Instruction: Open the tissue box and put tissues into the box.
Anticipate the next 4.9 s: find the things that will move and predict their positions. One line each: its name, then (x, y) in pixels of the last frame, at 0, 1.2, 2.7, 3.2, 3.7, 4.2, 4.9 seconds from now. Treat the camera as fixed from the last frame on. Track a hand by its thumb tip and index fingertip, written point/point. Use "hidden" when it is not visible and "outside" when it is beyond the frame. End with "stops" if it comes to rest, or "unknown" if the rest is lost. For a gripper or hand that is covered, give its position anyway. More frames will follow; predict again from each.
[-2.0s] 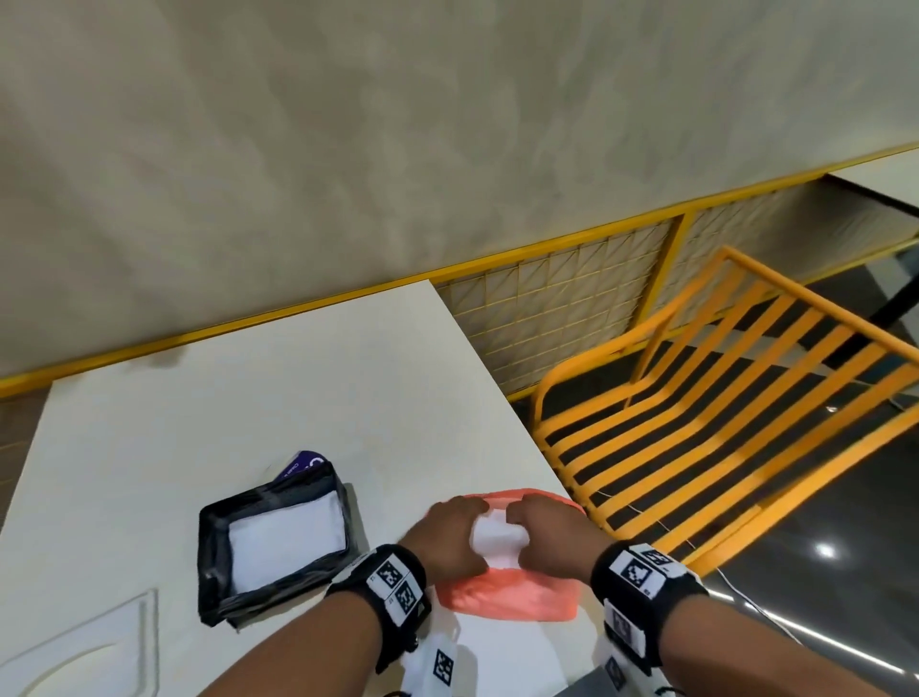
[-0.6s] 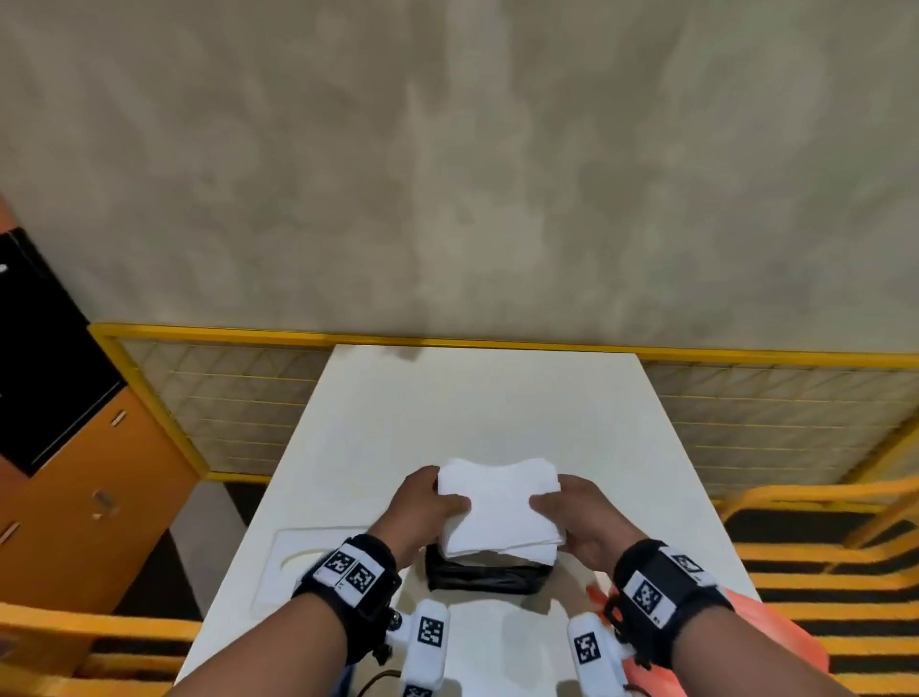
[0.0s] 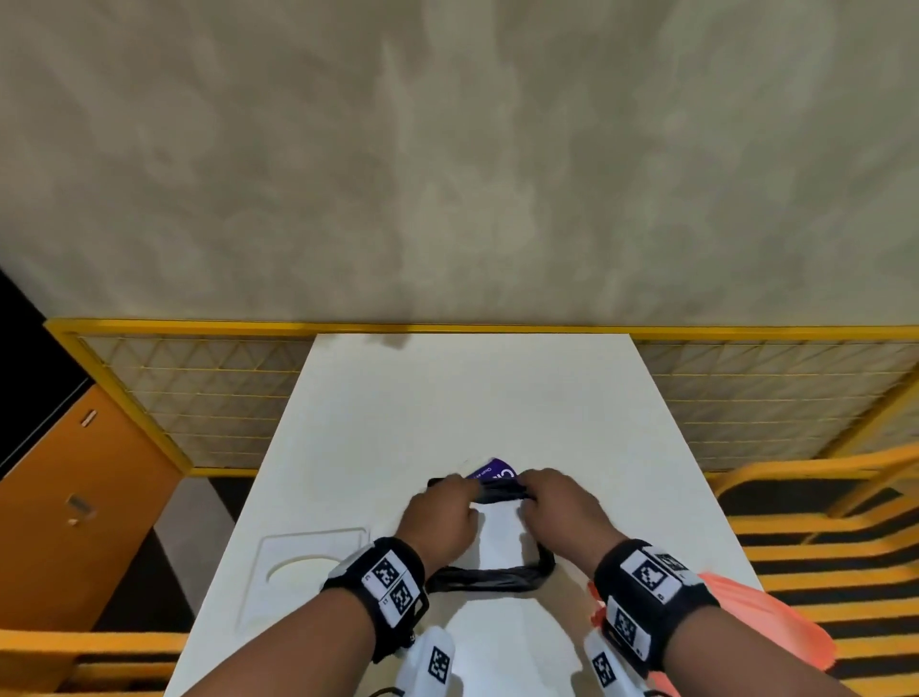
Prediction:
orange plastic bag: (754, 621) (725, 681) (704, 663) (677, 630) stops
loose stack of white tissues: hidden (683, 631) (677, 507) (619, 436) (564, 428) (523, 454) (475, 413)
left hand: (469, 505)/(480, 491) (663, 640)/(673, 602) (624, 510)/(636, 509) (567, 444)/(583, 435) (511, 438)/(523, 436) (485, 471)/(482, 429) (394, 388)/(474, 379)
right hand: (533, 502)/(519, 494) (716, 659)/(687, 609) (737, 687)/(716, 636) (668, 483)/(635, 501) (663, 412)/(584, 404) (603, 421)/(545, 419) (503, 445)/(523, 389)

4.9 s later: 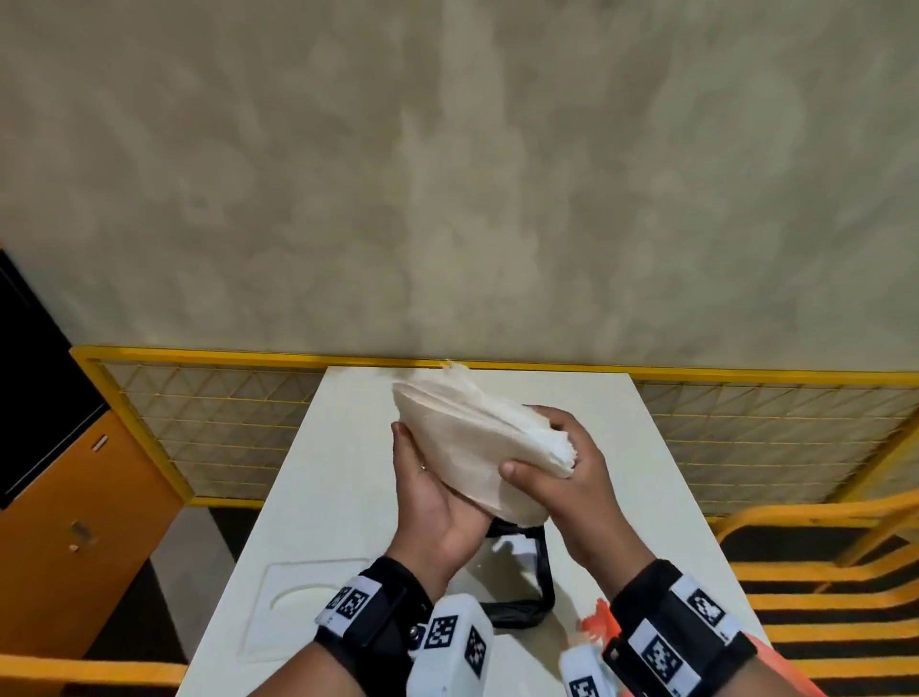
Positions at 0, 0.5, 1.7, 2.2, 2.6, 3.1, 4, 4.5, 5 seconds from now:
orange plastic bag: (606, 627) (606, 627) (606, 627) (606, 627) (606, 627) (737, 676) (737, 687) outside (691, 649)
loose stack of white tissues: (481, 443) (489, 425) (490, 556) (485, 550) (491, 554) (495, 564) stops
thin stack of white tissues: hidden hidden hidden hidden hidden (657, 662) (676, 662) (592, 550) (534, 511)
left hand: (407, 418)/(480, 412) (405, 414)/(460, 401) (463, 560)/(456, 548) (471, 578)/(448, 588) (475, 579)/(464, 590) (642, 656)/(648, 663) (686, 667)/(668, 663) (609, 536)/(617, 530) (496, 503)/(500, 497)
right hand: (507, 472)/(525, 421) (512, 472)/(525, 439) (534, 547)/(528, 527) (509, 577)/(515, 586) (522, 571)/(515, 573) outside/(681, 632) (712, 685)/(702, 654) (721, 670)/(710, 648) (591, 492)/(556, 497)

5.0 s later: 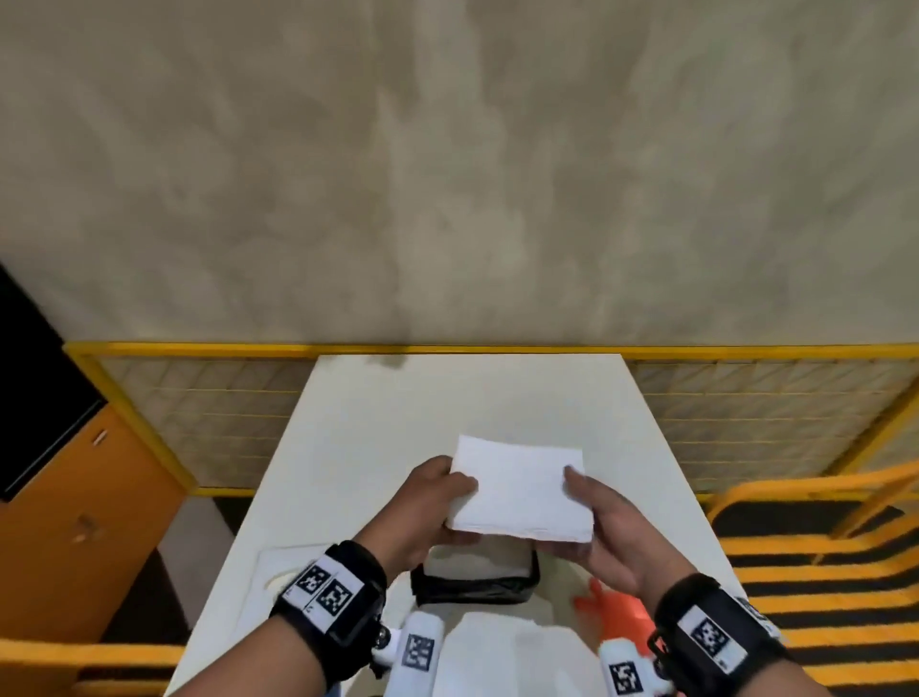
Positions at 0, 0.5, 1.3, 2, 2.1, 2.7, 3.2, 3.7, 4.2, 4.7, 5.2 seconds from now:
white lid with oval slot: (283, 578) (283, 578) (306, 592) (332, 558) (371, 541) (477, 538) (476, 542) (475, 541) (490, 546) (489, 553) (484, 547)
thin stack of white tissues: (520, 490) (484, 537) stops
left hand: (475, 483)/(480, 477) (431, 534)/(427, 536) (268, 595)/(226, 585) (288, 557)/(263, 568) (322, 534)/(300, 544) (420, 526)/(412, 533) (412, 540)/(413, 551) (414, 536)/(408, 534) (483, 535)/(479, 538) (492, 534)/(462, 536) (478, 521)/(477, 531)
right hand: (568, 469)/(535, 476) (517, 534)/(515, 531) (513, 553)/(510, 561) (475, 548)/(470, 543) (466, 533)/(465, 522) (529, 534)/(518, 537) (527, 536)/(523, 533) (528, 537)/(534, 517) (542, 584)/(550, 552) (563, 609)/(578, 571) (529, 586)/(530, 553)

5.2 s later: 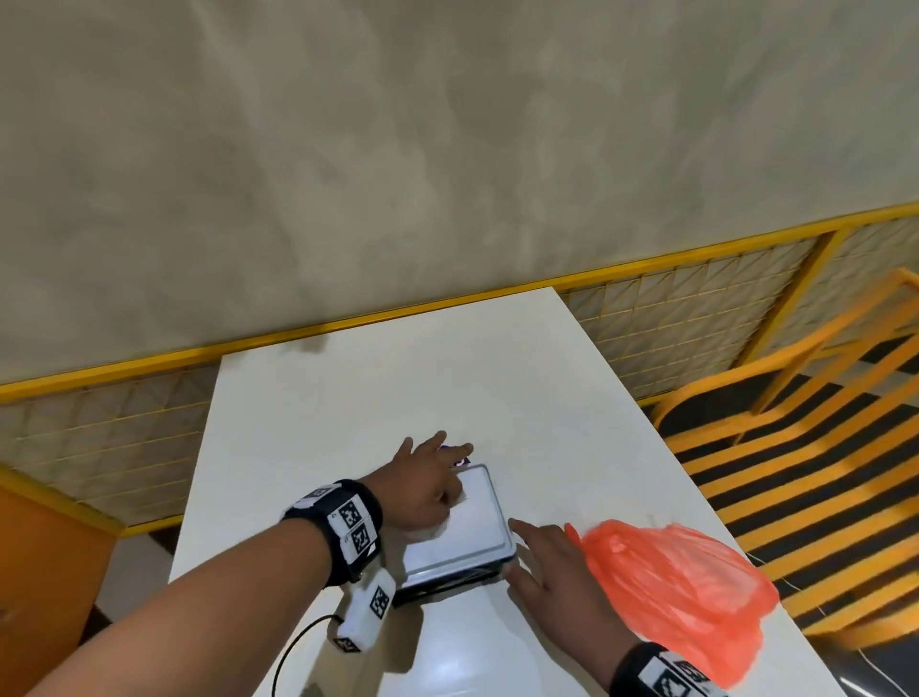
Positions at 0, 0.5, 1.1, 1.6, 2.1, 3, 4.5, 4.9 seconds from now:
white lid with oval slot: (452, 527) (436, 537) (442, 524) (437, 535) (446, 527) (449, 527) (439, 530) (439, 531)
left hand: (439, 507)/(441, 518) (440, 499)/(443, 504) (420, 518)/(421, 518) (422, 512)/(419, 486) (450, 529)/(430, 497) (460, 554)/(441, 526) (399, 504)/(373, 525) (406, 495)/(386, 480)
right hand: (507, 565)/(501, 528) (453, 557)/(458, 524) (458, 502)/(457, 500) (440, 520)/(447, 494) (456, 482)/(449, 486) (446, 509)/(454, 499) (475, 465)/(468, 467) (483, 469)/(492, 450)

